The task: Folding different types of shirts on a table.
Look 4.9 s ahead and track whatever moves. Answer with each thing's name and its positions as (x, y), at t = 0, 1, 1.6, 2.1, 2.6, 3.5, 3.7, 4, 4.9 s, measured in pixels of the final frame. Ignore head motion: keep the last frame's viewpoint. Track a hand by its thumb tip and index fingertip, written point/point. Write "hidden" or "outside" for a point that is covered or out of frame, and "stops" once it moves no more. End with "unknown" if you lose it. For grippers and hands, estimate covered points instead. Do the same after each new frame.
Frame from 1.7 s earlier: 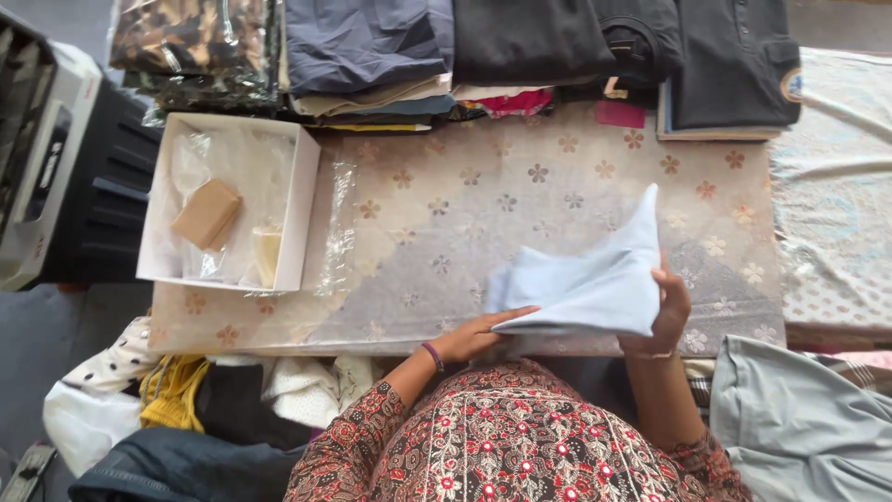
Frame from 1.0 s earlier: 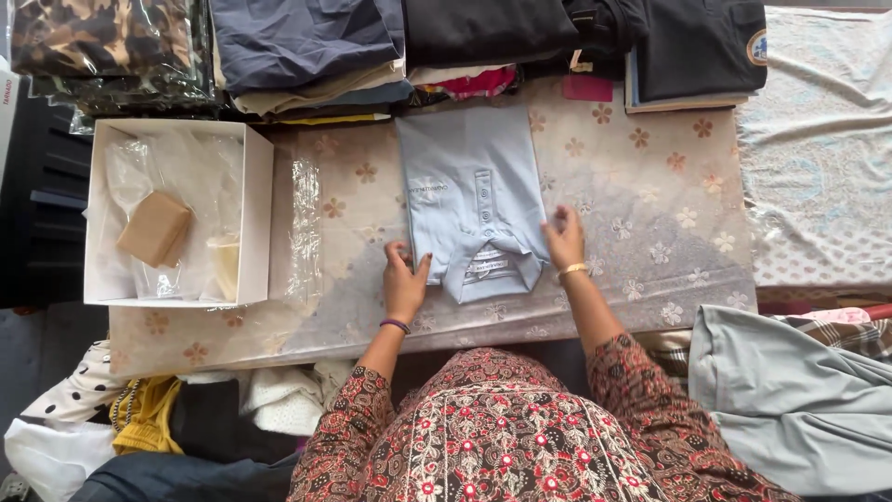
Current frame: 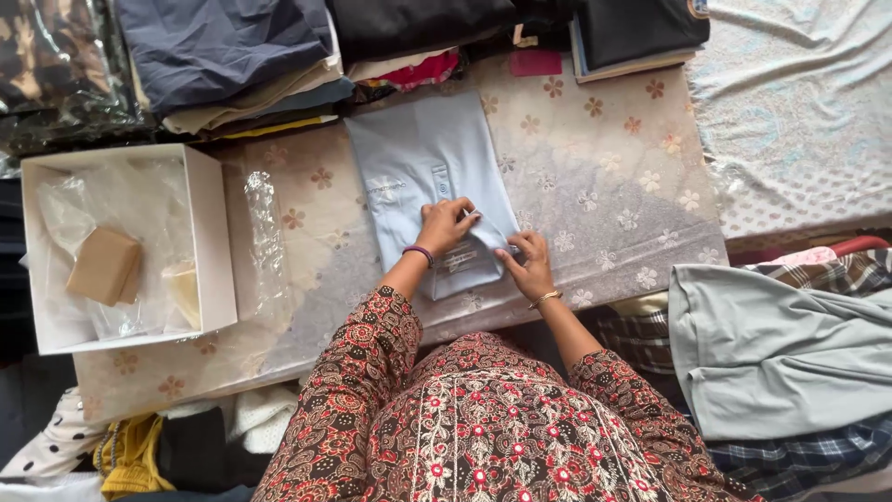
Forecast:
light blue polo shirt: (429, 188) (462, 177) (462, 177) (462, 177) (462, 177) (448, 189) (473, 209) (560, 232) outside
left hand: (479, 220)/(474, 213) (431, 204)/(414, 169) (417, 153)/(394, 119) (420, 154)/(399, 119) (377, 240)/(373, 236) (415, 238)/(407, 222) (424, 231)/(423, 207) (466, 222)/(475, 195) outside
right hand: (497, 254)/(505, 243) (466, 204)/(474, 166) (459, 154)/(467, 116) (466, 141)/(479, 101) (524, 211)/(534, 195) (517, 217)/(514, 199) (547, 207)/(540, 188) (639, 199)/(618, 178) outside

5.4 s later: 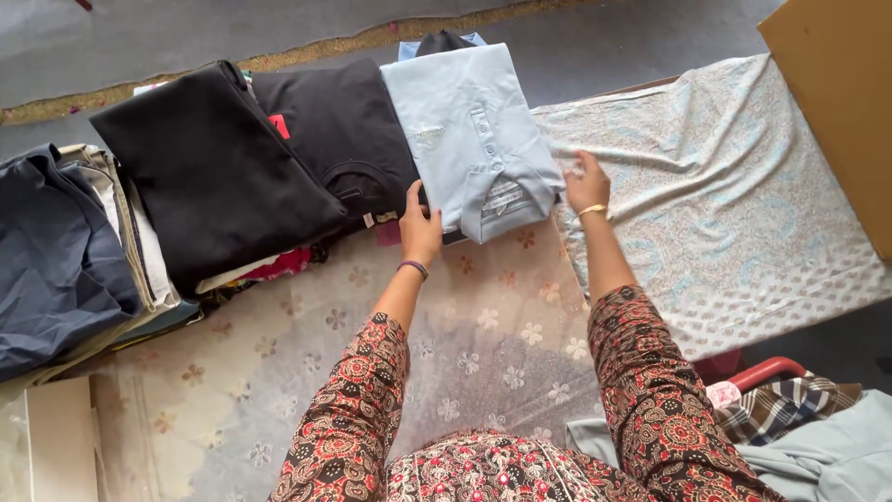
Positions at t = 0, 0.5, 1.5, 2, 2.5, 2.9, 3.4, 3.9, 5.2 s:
gray short-sleeved shirt: (815, 457) (815, 457) (737, 433) (728, 395) (422, 333) (385, 325) (404, 319) (492, 364) (410, 347)
left hand: (437, 210)/(419, 181) (377, 401)/(365, 369) (278, 486)/(254, 463) (273, 498)/(248, 477) (273, 500)/(248, 478) (277, 501)/(252, 480) (388, 402)/(371, 386) outside (309, 446)/(294, 422)
right hand: (561, 168)/(572, 151) (460, 377)/(455, 345) (797, 443)/(828, 456) (864, 374)/(867, 365) (399, 482)/(385, 477) (447, 357)/(459, 336) (410, 413)/(401, 411) (436, 351)/(429, 340) (525, 373)/(516, 364)

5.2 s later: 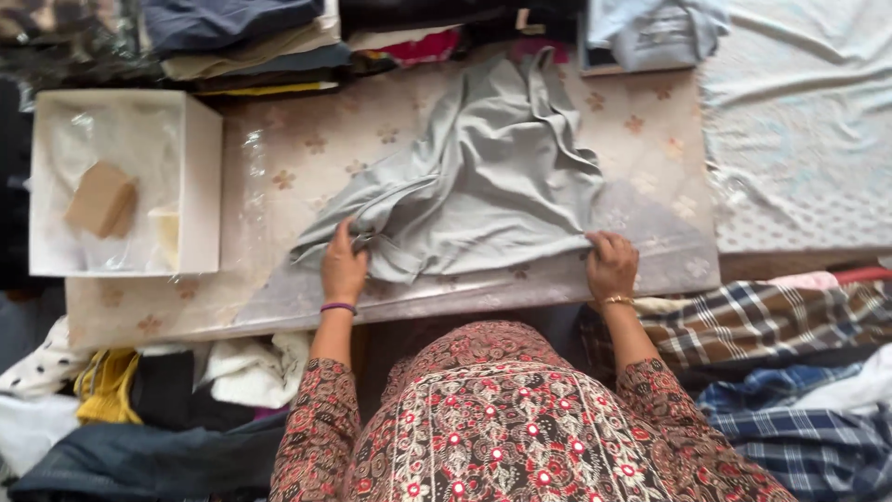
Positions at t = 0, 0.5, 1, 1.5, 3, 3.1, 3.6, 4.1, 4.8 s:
gray short-sleeved shirt: (481, 188) (449, 218) (452, 333) (472, 197) (459, 204) (464, 199) (466, 208) (459, 198) (458, 209)
left hand: (362, 248)/(353, 221) (105, 367)/(102, 333) outside (265, 52)/(245, 48) (302, 298)/(313, 310) (308, 303)/(321, 320) (316, 319)/(313, 315) (274, 252)/(268, 247) (253, 153)/(246, 152)
right hand: (593, 250)/(587, 239) (685, 212)/(685, 208) (794, 163)/(783, 161) (631, 28)/(648, 6) (606, 280)/(613, 275) (623, 272)/(626, 268) (643, 285)/(651, 282) (599, 241)/(609, 227) (589, 254)/(606, 232)

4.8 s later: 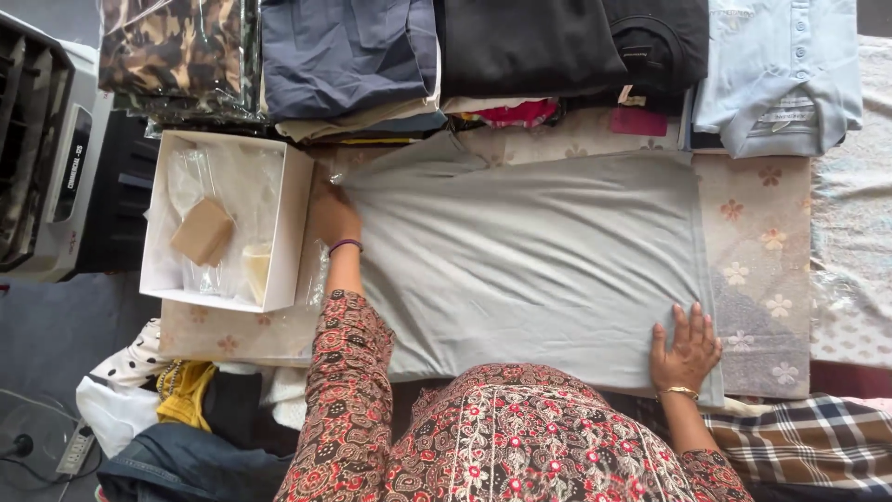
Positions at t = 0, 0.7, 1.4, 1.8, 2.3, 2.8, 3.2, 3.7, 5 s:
gray short-sleeved shirt: (523, 262) (535, 271) (533, 298) (529, 293) (529, 300) (530, 296) (537, 308) (534, 303) (517, 270)
left hand: (345, 193)/(338, 191) (376, 163)/(374, 153) (365, 271)/(368, 271) (411, 269)/(401, 255) (383, 288)/(393, 295) (359, 264)/(342, 251) (363, 239)/(330, 218) (308, 267)/(309, 251) (365, 215)/(347, 179)
right hand: (656, 325)/(677, 304) (659, 162)/(652, 145) (662, 290)/(684, 274) (675, 266)/(717, 252) (677, 277)/(703, 258) (674, 248)/(716, 215) (677, 234)/(692, 212) (719, 238)/(724, 226) (677, 235)/(699, 205)

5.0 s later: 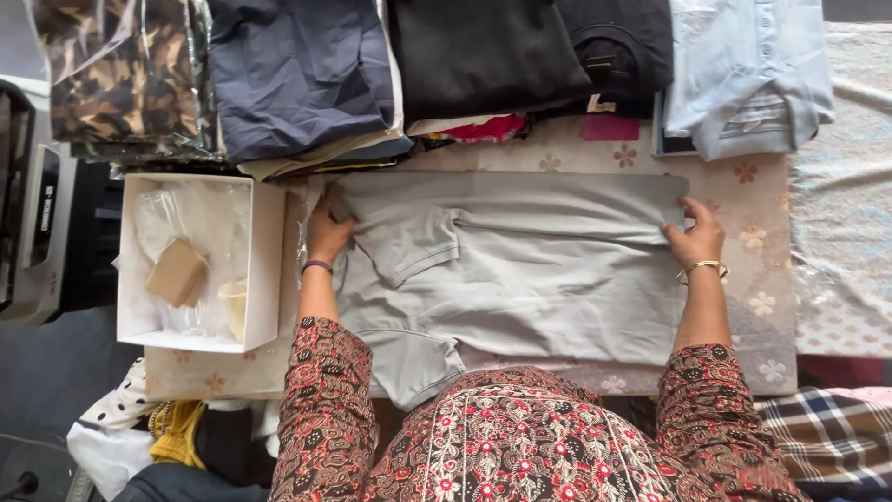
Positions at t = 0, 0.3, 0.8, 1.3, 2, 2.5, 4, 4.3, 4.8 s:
gray short-sleeved shirt: (495, 265) (497, 268) (497, 268) (502, 264) (509, 258) (505, 247) (514, 252) (504, 257) (504, 259)
left hand: (351, 218)/(332, 183) (388, 208)/(370, 174) (404, 224)/(377, 196) (404, 270)/(409, 251) (389, 213)/(380, 184) (374, 329)/(344, 328) (346, 269)/(335, 270) (339, 270)/(329, 264) (397, 366)/(402, 349)
right hand: (662, 226)/(683, 196) (540, 213)/(558, 178) (654, 209)/(688, 187) (516, 254)/(504, 237) (467, 210)/(463, 175) (631, 313)/(672, 292) (686, 323)/(701, 314) (686, 324)/(696, 312) (691, 344)/(691, 321)

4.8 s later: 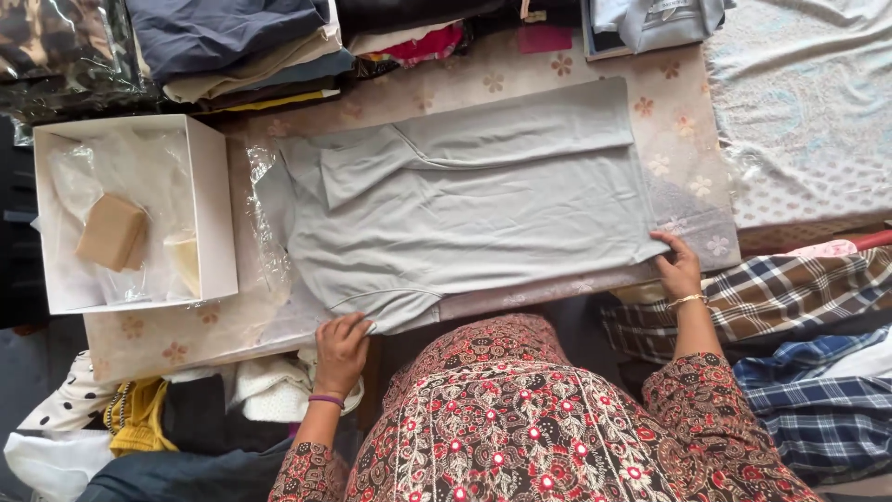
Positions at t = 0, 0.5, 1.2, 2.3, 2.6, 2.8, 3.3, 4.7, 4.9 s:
gray short-sleeved shirt: (460, 206) (461, 188) (462, 182) (474, 166) (477, 163) (482, 163) (481, 169) (391, 198) (386, 194)
left hand: (367, 339)/(369, 320) (315, 241)/(320, 239) (300, 254)/(288, 245) (339, 162)/(342, 155) (347, 218)/(339, 204) (333, 205)/(319, 198) (338, 187)/(333, 179) (395, 184)/(402, 170) (364, 190)/(370, 180)
right hand: (653, 258)/(650, 236) (670, 193)/(668, 182) (647, 168)/(654, 170) (421, 183)/(413, 174) (429, 174)/(419, 174) (418, 197)/(417, 169) (473, 231)/(469, 194) (425, 239)/(418, 174) (438, 229)/(431, 174)

